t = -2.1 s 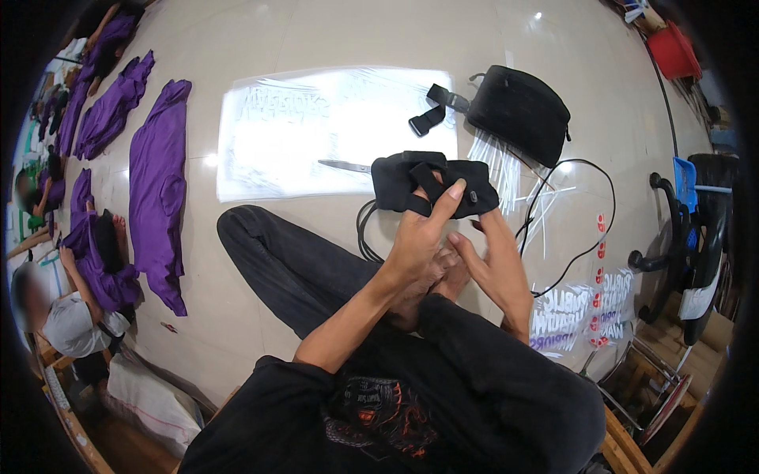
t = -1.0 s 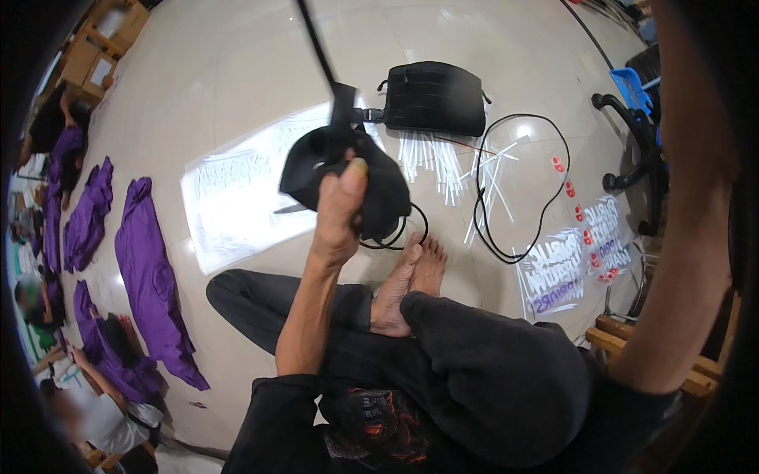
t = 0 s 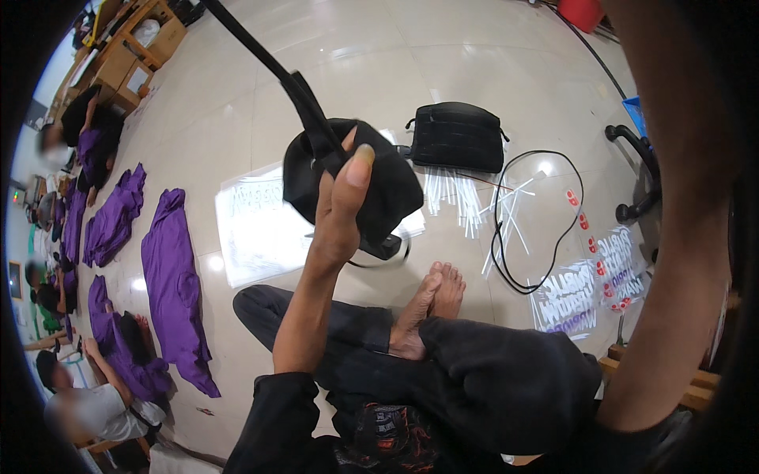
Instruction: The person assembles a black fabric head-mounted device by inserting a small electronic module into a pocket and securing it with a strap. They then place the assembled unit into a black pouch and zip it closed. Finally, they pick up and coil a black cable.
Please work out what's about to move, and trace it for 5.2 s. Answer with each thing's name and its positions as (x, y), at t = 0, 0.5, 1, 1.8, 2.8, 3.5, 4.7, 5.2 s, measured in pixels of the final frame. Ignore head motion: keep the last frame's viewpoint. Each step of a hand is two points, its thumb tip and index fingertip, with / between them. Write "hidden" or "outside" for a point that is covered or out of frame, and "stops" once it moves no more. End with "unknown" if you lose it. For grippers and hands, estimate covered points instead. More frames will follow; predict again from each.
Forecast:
black fabric cap: (353, 180) (300, 162) (320, 154) (218, 127) (250, 137) (221, 135) (162, 176) (163, 173)
flat black camera module: (382, 245) (342, 247) (372, 227) (352, 236) (358, 233) (316, 271) (243, 239) (228, 230)
thick black cable: (247, 40) (170, 78) (206, 62) (246, 260) (369, 159) hidden (318, 190) (315, 185)
left hand: (325, 156)/(362, 139) (230, 131)/(300, 99) (268, 136)/(311, 105) (176, 117)/(172, 79) (184, 137)/(207, 95) (128, 122)/(139, 84) (184, 241)/(209, 185) (168, 230)/(188, 183)
right hand: (553, 78)/(551, 76) (581, 57)/(576, 57) (559, 36)/(547, 38) (348, 192)/(336, 174) (368, 156)/(374, 86) (328, 219)/(301, 206) (377, 251)/(375, 249) (352, 244)/(345, 237)

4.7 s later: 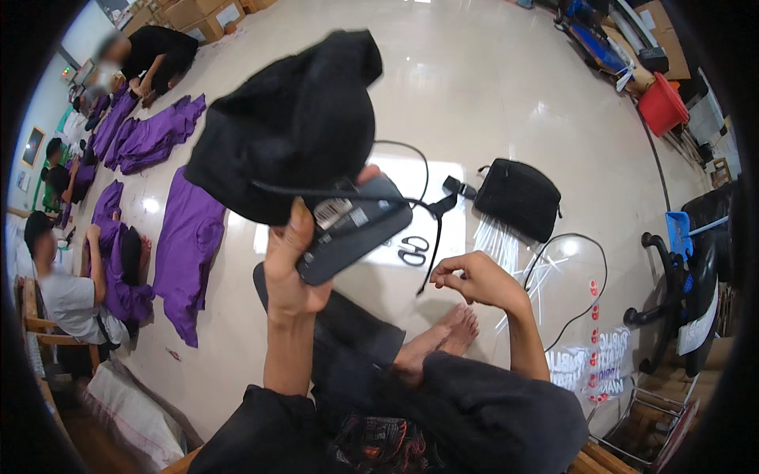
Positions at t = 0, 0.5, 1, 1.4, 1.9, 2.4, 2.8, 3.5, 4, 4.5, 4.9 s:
black fabric cap: (288, 124) (280, 120) (283, 112) (316, 161) (311, 162) (356, 175) (364, 181) (374, 194) (371, 196) (372, 190) (416, 211)
flat black camera module: (353, 229) (327, 209) (340, 192) (395, 220) (384, 218) (417, 231) (420, 236) (419, 247) (418, 252) (411, 256) (378, 306)
thick black cable: (422, 207) (412, 195) (410, 175) (449, 193) (443, 200) (474, 99) (485, 85) (449, 89) (437, 84) (488, 122) (371, 124)
left hand: (290, 204)/(331, 158) (263, 181)/(300, 142) (286, 167)/(318, 135) (379, 219)/(371, 186) (365, 213)/(361, 182) (382, 211)/(408, 195) (378, 214)/(408, 198) (380, 222)/(407, 215) (373, 233)/(405, 222) (388, 234)/(406, 219) (364, 265)/(390, 238)
right hand: (437, 279)/(434, 275) (410, 261)/(404, 251) (411, 275)/(410, 275) (471, 207)/(450, 231) (466, 240)/(465, 246) (477, 220)/(461, 222) (484, 225)/(465, 225) (465, 226)/(459, 212) (450, 263)/(439, 213) (475, 254)/(471, 204) (511, 204)/(502, 179)

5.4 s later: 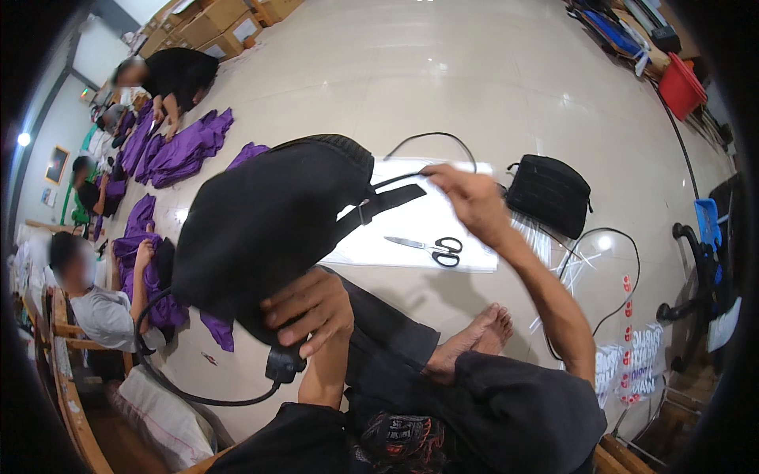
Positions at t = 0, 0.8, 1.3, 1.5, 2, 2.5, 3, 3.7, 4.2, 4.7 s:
black fabric cap: (270, 225) (371, 202) (419, 162) (406, 174) (437, 181) (421, 205) (434, 225) (421, 221) (416, 225) (423, 295)
flat black camera module: (282, 338) (353, 292) (446, 246) (434, 249) (458, 269) (490, 304) (470, 300) (466, 295) (461, 295) (368, 352)
thick black cable: (397, 179) (559, 108) (475, 196) (466, 183) (510, 216) (512, 271) (494, 269) (495, 239) (486, 250) (472, 173)
left hand: (254, 297)/(253, 303) (326, 235)/(347, 230) (415, 199)/(444, 199) (397, 203)/(425, 190) (430, 245)/(433, 201) (296, 218)/(348, 174) (406, 266)/(410, 228) (384, 263)/(383, 225) (354, 267)/(370, 239) (378, 290)/(396, 256)
right hand: (437, 182)/(426, 171) (639, 112)/(636, 85) (471, 204)/(483, 199) (483, 195)/(487, 200) (507, 179)/(476, 188) (502, 211)/(471, 214) (479, 213)/(467, 202) (485, 237)/(469, 228) (496, 247)/(454, 234) (479, 224)/(422, 241)

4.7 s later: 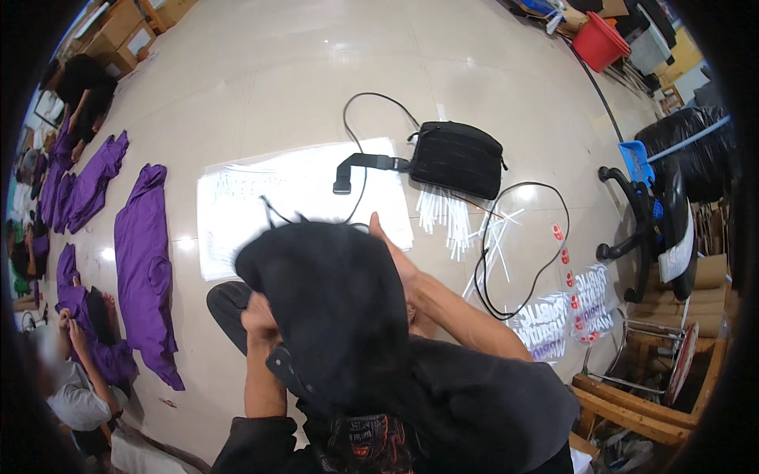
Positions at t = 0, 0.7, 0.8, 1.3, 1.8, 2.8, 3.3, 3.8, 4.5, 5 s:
black fabric cap: (330, 302) (263, 375) (263, 382) (255, 382) (270, 357) hidden hidden hidden hidden hidden
flat black camera module: (292, 374) (231, 408) (225, 410) hidden hidden hidden hidden hidden hidden hidden
thick black cable: (362, 154) (405, 191) (430, 200) (506, 231) (438, 191) (372, 168) (362, 170) (362, 175) (335, 188) (338, 184)
black zippered pouch: (457, 160) (457, 160) (457, 160) (457, 160) (457, 160) (461, 191) (459, 188) (458, 191) (435, 189) (435, 189)
dark gray power bank: hidden hidden hidden hidden hidden (476, 171) (467, 180) (456, 190) hidden hidden
left hand: (281, 306)/(293, 264) (236, 384)/(238, 382) (232, 383)/(233, 382) (235, 377)/(237, 376) (233, 236)/(231, 232) (455, 185)/(476, 157) (447, 198)/(456, 175) (436, 203)/(449, 178) (408, 225)/(401, 193) (407, 226)/(409, 197)
right hand: (377, 209)/(321, 237) (513, 28)/(515, 38) (536, 38)/(539, 46) (629, 114)/(638, 129) (509, 122)/(503, 133) (457, 231)/(455, 216) (483, 215)/(472, 211) (479, 225)/(465, 221) (444, 230)/(444, 223) (445, 227)/(449, 223)

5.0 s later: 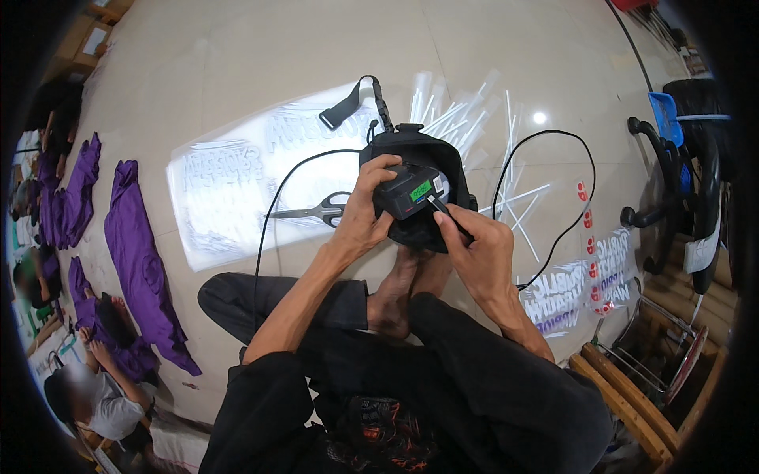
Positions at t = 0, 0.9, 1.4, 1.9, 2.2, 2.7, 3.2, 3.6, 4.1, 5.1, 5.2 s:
thick black cable: (296, 167) (307, 160) (305, 162) (305, 163) (305, 164) (300, 170) (301, 166) (294, 169) (288, 176) (300, 190) (294, 191)
black zippered pouch: (415, 187) (415, 187) (415, 187) (415, 187) (415, 187) (440, 181) stops
black box with green label: (407, 190) (421, 194) (415, 207) (439, 179) (431, 162) (449, 156) (485, 144) (505, 156) (472, 164) (471, 188) (461, 186)
dark gray power bank: hidden (436, 171) (436, 171) hidden hidden hidden (422, 154) (436, 174) (432, 170) (433, 169) (439, 166)
left hand: (397, 204)/(394, 174) (397, 209)/(418, 181) (398, 224)/(416, 191) (430, 206)/(427, 149) (421, 179)/(410, 159) (401, 172)/(410, 160) (442, 185)/(448, 177) (420, 190)/(430, 155) (441, 184)/(431, 147) (437, 191)/(437, 153) (436, 189)/(438, 148)
right hand: (443, 216)/(449, 207) (450, 213)/(456, 220) (444, 217)/(454, 193) (438, 201)/(449, 165) (435, 181)/(443, 146) (455, 158)/(455, 147) (508, 149)/(485, 143) (525, 156)/(495, 143) (477, 163)/(492, 153) (479, 192)/(488, 171) (469, 196)/(473, 179)

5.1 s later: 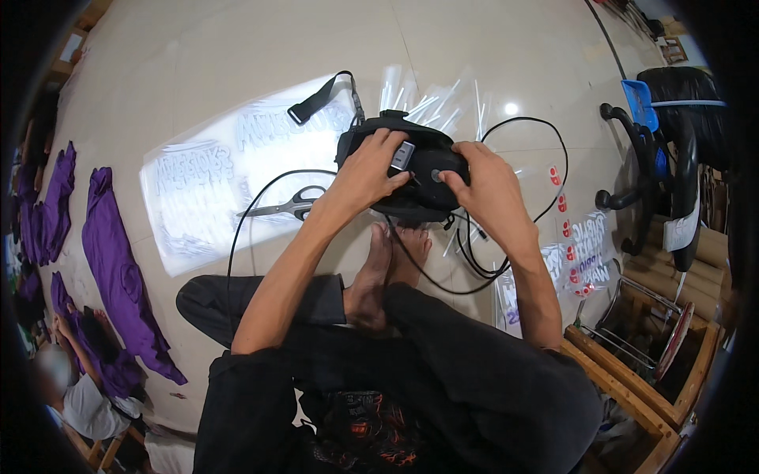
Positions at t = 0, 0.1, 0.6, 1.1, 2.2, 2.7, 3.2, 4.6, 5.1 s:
dark gray power bank: (402, 156) (408, 152) (407, 150) (410, 151) (412, 150) (416, 155) stops
left hand: (407, 178)/(406, 140) (406, 175)/(407, 135) (407, 175)/(410, 132) (407, 174)/(408, 130) (405, 171)/(415, 134) (404, 173)/(410, 135) (405, 174)/(417, 136) (398, 172)/(421, 133) (367, 167)/(350, 146)
right hand: (449, 176)/(457, 155) (439, 181)/(442, 164) (470, 161)/(464, 150) (461, 143)/(476, 141) (424, 178)/(420, 164) (436, 150)/(438, 146) (437, 161)/(438, 156) (429, 163)/(439, 143) (401, 169)/(428, 147)

